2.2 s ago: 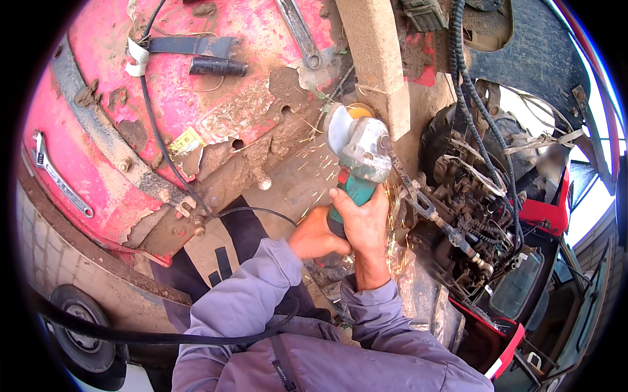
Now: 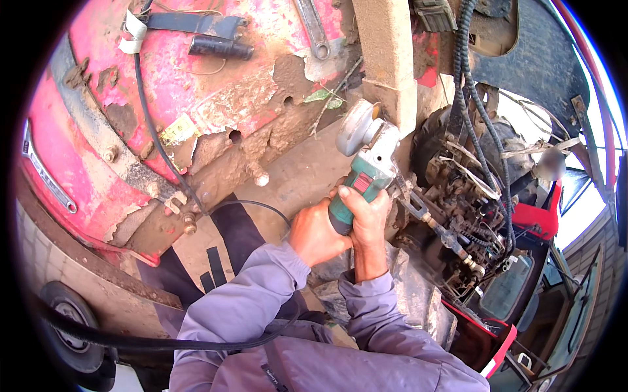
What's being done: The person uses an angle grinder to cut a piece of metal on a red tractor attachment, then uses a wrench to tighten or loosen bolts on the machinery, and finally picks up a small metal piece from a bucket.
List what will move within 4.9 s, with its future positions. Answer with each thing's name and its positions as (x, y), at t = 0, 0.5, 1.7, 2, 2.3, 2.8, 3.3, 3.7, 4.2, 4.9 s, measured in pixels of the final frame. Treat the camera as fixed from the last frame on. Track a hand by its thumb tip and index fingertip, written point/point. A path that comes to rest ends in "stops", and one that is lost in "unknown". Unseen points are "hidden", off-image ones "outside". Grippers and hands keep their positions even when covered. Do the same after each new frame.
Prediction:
green angle grinder: (367, 169) (369, 168) (367, 166) (369, 162) (366, 163) (366, 167) (368, 163) (367, 167) (366, 165) (360, 187)
left hand: (355, 233)/(338, 211) (354, 235)/(340, 214) (352, 236)/(339, 216) (355, 233)/(341, 213) (352, 237)/(341, 217) (349, 240)/(339, 220) (351, 239)/(341, 219) (349, 241)/(340, 223) (346, 239)/(339, 223) (345, 254)/(333, 231)

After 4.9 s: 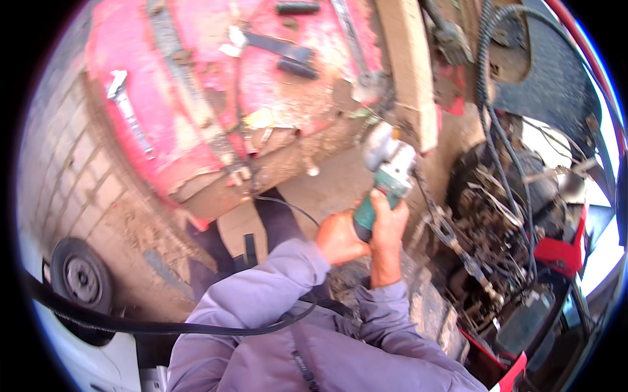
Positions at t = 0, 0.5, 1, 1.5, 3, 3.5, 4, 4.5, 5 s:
green angle grinder: (387, 180) (278, 184) (161, 104) (149, 84) (157, 88) stops
large adjustable wrench: (350, 34) (350, 34) (349, 19) (348, 15) (467, 226) (448, 174) (442, 158) (452, 156) (449, 158)
left hand: (370, 244)/(362, 225) (313, 243)/(303, 222) (212, 142)/(203, 141) (193, 120)/(167, 127) (237, 227)/(218, 217) (310, 220)/(297, 209) (307, 218)/(298, 204) (312, 215)/(306, 203) (322, 210)/(314, 198)
right hand: (375, 190)/(375, 189) (286, 196)/(282, 174) (359, 78)/(380, 75) (355, 63)/(375, 50) (449, 185)/(441, 181) (423, 148)/(423, 147) (414, 142)/(416, 139) (426, 142)/(422, 140) (419, 138)/(420, 136)

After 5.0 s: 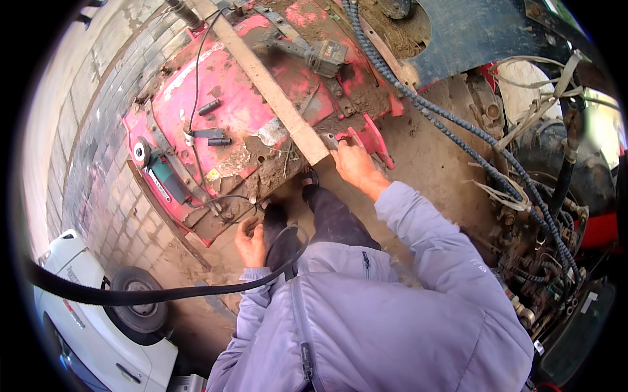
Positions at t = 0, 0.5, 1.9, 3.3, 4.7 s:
left hand: (259, 225)/(256, 218) (260, 228)/(256, 222) (266, 230)/(264, 225) (226, 232)/(222, 226) (323, 220)/(320, 214)
right hand: (336, 153)/(344, 150) (340, 160)/(342, 153) (336, 161)/(341, 150) (354, 175)/(363, 169) (331, 154)/(336, 146)

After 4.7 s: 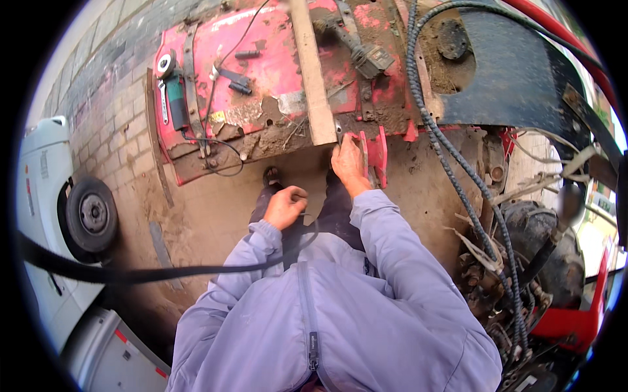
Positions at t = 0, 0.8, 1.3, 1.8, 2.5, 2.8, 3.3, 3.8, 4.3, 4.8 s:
large adjustable wrench: (345, 157) (355, 162) (352, 168) (356, 167) (358, 162) (358, 163) (352, 161) (359, 160) (361, 159) (376, 143)
left hand: (303, 203)/(303, 196) (368, 204)/(356, 198) (365, 195)/(359, 196) (366, 194)/(361, 198) (369, 191)/(362, 191) (369, 190)/(362, 189) (367, 188)/(360, 187) (385, 193)/(381, 195) (386, 189)/(382, 185) (403, 185)/(400, 183)
right hand: (337, 146)/(345, 141) (344, 160)/(354, 160) (340, 166)/(344, 167) (343, 167)/(348, 162) (344, 166)/(349, 162) (344, 164)/(348, 162) (340, 164)/(344, 165) (347, 167)/(352, 172) (350, 160)/(359, 168) (358, 130)/(365, 130)

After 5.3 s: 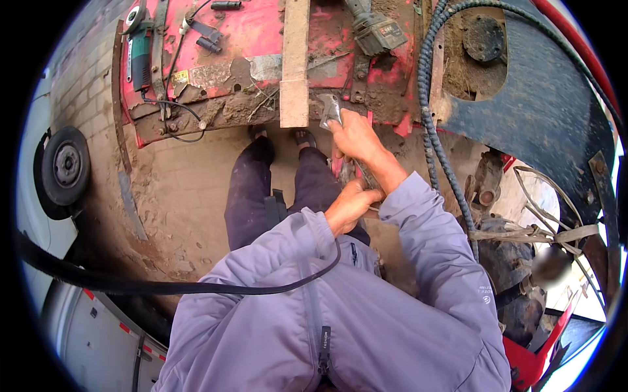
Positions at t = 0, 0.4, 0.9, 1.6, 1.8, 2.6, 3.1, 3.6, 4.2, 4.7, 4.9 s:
left hand: (382, 193)/(386, 190) (373, 193)/(387, 198) (376, 171)/(398, 180) (360, 179)/(379, 186) (353, 179)/(370, 186) (358, 177)/(372, 188) (356, 180)/(368, 193) (353, 182)/(367, 195) (336, 185)/(344, 192) (259, 138)/(272, 141) (290, 143)/(299, 143)
right hand: (333, 123)/(339, 132) (330, 127)/(337, 136) (327, 121)/(335, 133) (325, 129)/(323, 140) (324, 123)/(326, 131) (329, 122)/(338, 126) (325, 122)/(338, 122) (328, 119)/(343, 120) (328, 117)/(343, 117) (329, 124)/(343, 121) (331, 151)/(347, 142)

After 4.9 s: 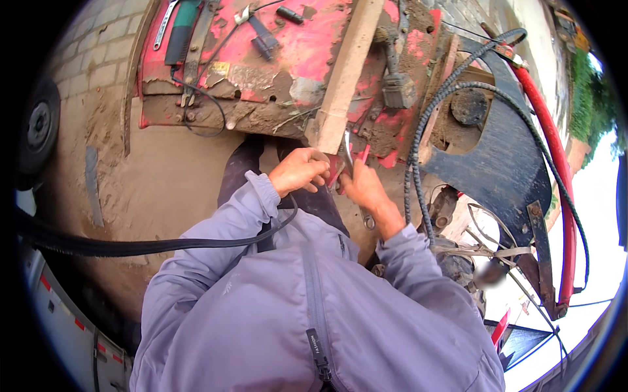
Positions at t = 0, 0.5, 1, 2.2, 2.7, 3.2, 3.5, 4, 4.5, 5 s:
left hand: (328, 167)/(328, 166) (378, 184)/(375, 180) (385, 182)/(374, 185) (365, 188)/(362, 180) (371, 183)/(363, 180) (376, 183)/(368, 181) (378, 180)/(370, 179) (375, 178)/(367, 177) (376, 179)/(364, 179) (383, 170)/(371, 176)
right hand: (345, 175)/(356, 170) (349, 197)/(356, 195) (348, 196)/(352, 190) (348, 204)/(363, 205) (375, 196)/(396, 201) (384, 188)/(394, 189) (356, 204)/(354, 207) (352, 199)/(352, 201) (344, 200)/(338, 202) (352, 198)/(353, 202)

